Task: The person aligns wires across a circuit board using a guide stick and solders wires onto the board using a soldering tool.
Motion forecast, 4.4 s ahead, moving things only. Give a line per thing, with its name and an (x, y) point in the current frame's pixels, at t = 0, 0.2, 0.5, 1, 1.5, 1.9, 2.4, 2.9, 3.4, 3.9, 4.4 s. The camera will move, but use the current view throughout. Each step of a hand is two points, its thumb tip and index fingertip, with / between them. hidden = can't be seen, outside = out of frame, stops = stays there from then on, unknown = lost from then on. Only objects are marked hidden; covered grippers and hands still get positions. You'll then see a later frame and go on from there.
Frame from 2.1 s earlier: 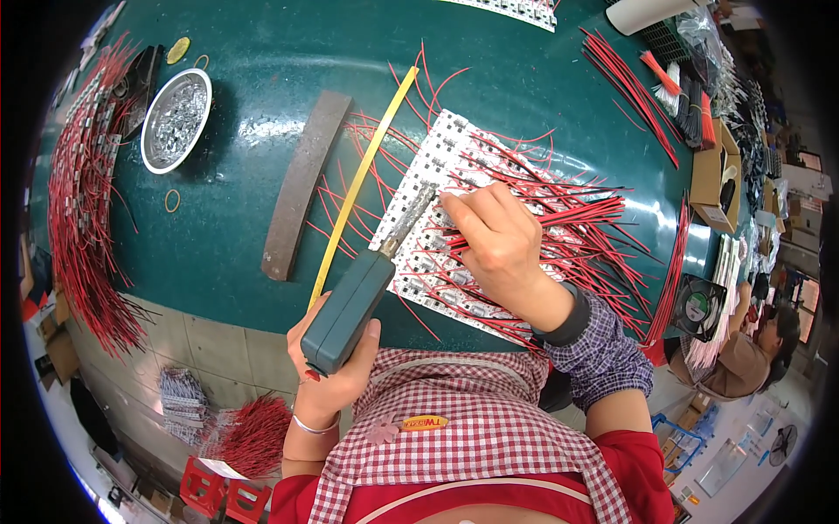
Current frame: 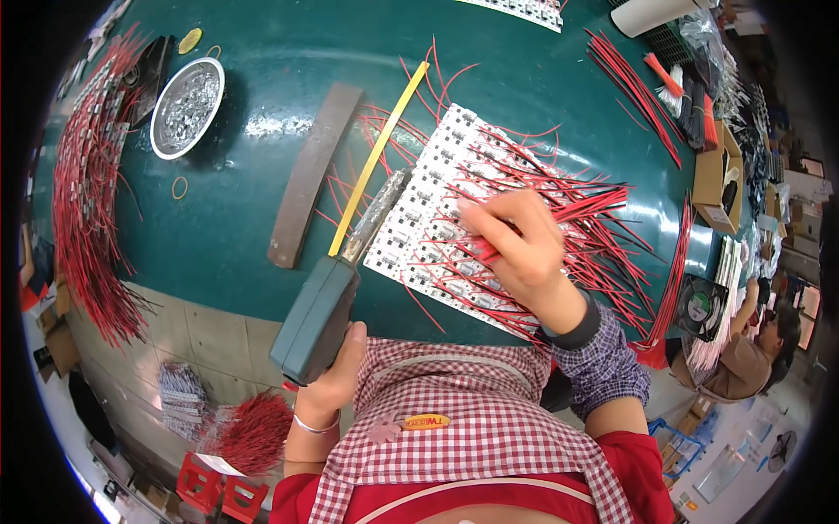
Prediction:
dark green soldering gun: (333, 284) (336, 283) (345, 284) (354, 285) (367, 285) (370, 283) (358, 289) (368, 287) (334, 298) stops
bunch of red and black wires: (566, 214) (564, 218) (560, 223) (558, 224) (557, 226) (556, 226) (555, 225) (553, 225) (550, 227) (548, 237) (547, 241)
left hand: (355, 326)/(337, 289) (353, 325)/(335, 289) (358, 329)/(343, 291) (371, 328)/(355, 305) (373, 330)/(363, 312) (372, 327)/(364, 313) (364, 332)/(357, 317) (368, 330)/(362, 318) (357, 341)/(346, 325) (353, 342)/(346, 329) (341, 347)/(326, 311)
right hand: (484, 230)/(467, 201) (483, 225)/(472, 174) (480, 233)/(451, 190) (471, 229)/(452, 199) (479, 236)/(454, 204) (476, 234)/(451, 204) (473, 232)/(449, 203) (456, 234)/(450, 209) (459, 233)/(448, 211) (466, 248)/(443, 203) (465, 254)/(432, 220)

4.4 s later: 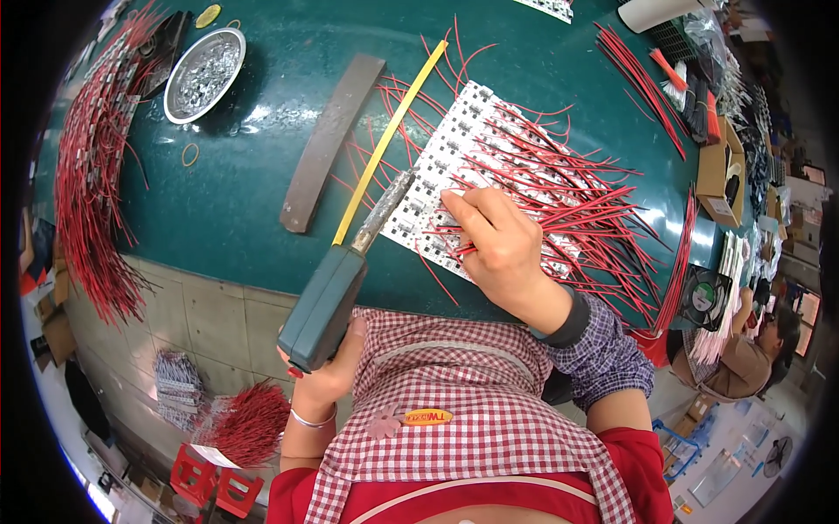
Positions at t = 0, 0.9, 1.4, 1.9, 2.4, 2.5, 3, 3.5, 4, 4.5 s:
dark green soldering gun: (338, 274) (367, 276) (359, 284) (371, 281) (373, 279) (373, 279) (350, 291) (337, 287) (344, 293) (354, 296)
bunch of red and black wires: (558, 217) (554, 218) (554, 217) (550, 219) (550, 218) (550, 218) (550, 219) (557, 222) (549, 235) (548, 237)
left hand: (347, 324)/(334, 286) (369, 326)/(364, 312) (362, 331)/(357, 312) (366, 329)/(362, 317) (367, 327)/(365, 309) (367, 327)/(366, 312) (364, 332)/(358, 314) (360, 334)/(343, 310) (361, 338)/(349, 317) (363, 342)/(355, 320)
right hand: (477, 231)/(446, 193) (476, 233)/(450, 199) (461, 224)/(451, 200) (473, 233)/(446, 198) (457, 226)/(450, 201) (457, 227)/(450, 201) (471, 228)/(447, 197) (473, 240)/(455, 197) (467, 236)/(439, 201) (464, 241)/(439, 219)

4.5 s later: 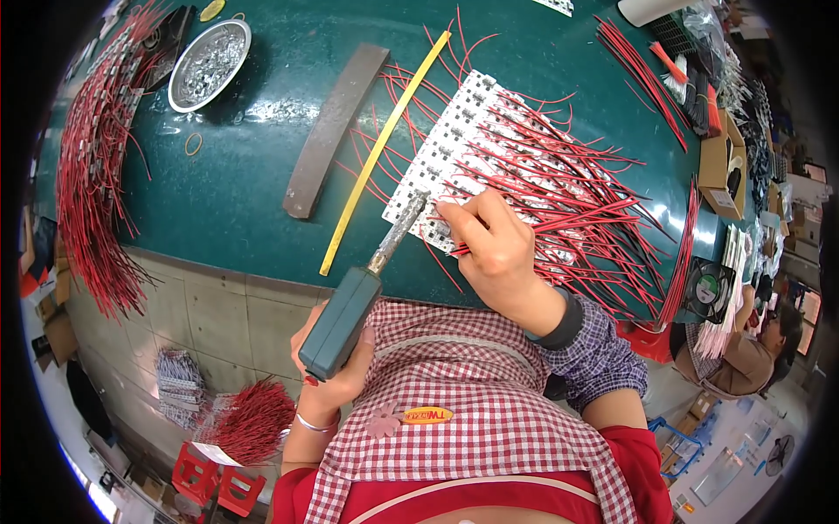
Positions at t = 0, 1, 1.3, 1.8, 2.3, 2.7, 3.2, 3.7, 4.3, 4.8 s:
dark green soldering gun: (357, 286) (354, 291) (362, 288) (344, 299) (334, 293) (331, 293) (333, 297) (340, 299) (350, 299) (338, 303)
bunch of red and black wires: (552, 224) (550, 223) (550, 223) (548, 222) (561, 224) (545, 227) (542, 244) (536, 246) stops
left hand: (366, 333)/(358, 310) (360, 337)/(353, 318) (359, 337)/(357, 319) (353, 340)/(347, 326) (347, 340)/(339, 310) (352, 339)/(341, 327) (350, 341)/(338, 322) (352, 344)/(342, 326) stops
right hand: (468, 229)/(443, 206) (465, 230)/(442, 206) (464, 230)/(442, 205) (461, 229)/(440, 206) (466, 231)/(458, 213) (477, 229)/(441, 186) (460, 244)/(436, 213) (446, 242)/(431, 219) (441, 249)/(430, 225) (440, 250)/(428, 225)

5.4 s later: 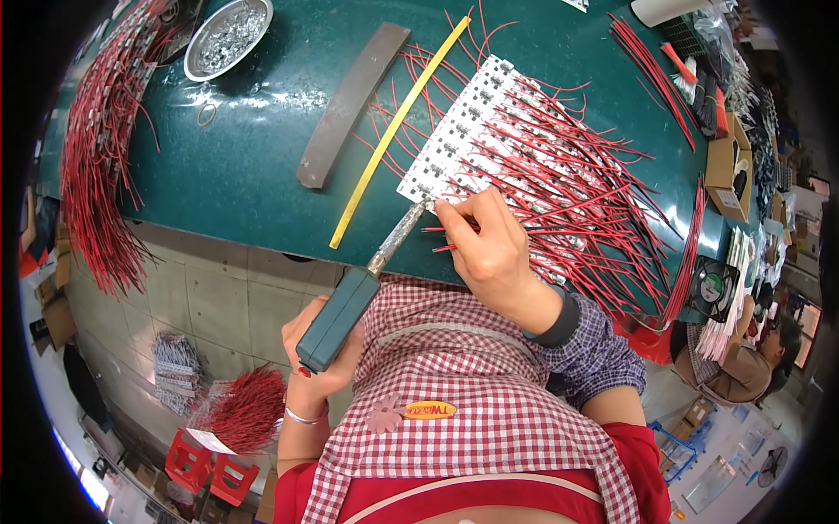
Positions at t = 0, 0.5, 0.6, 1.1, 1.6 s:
dark green soldering gun: (357, 283) (353, 279) (340, 286) (334, 289) (353, 285)

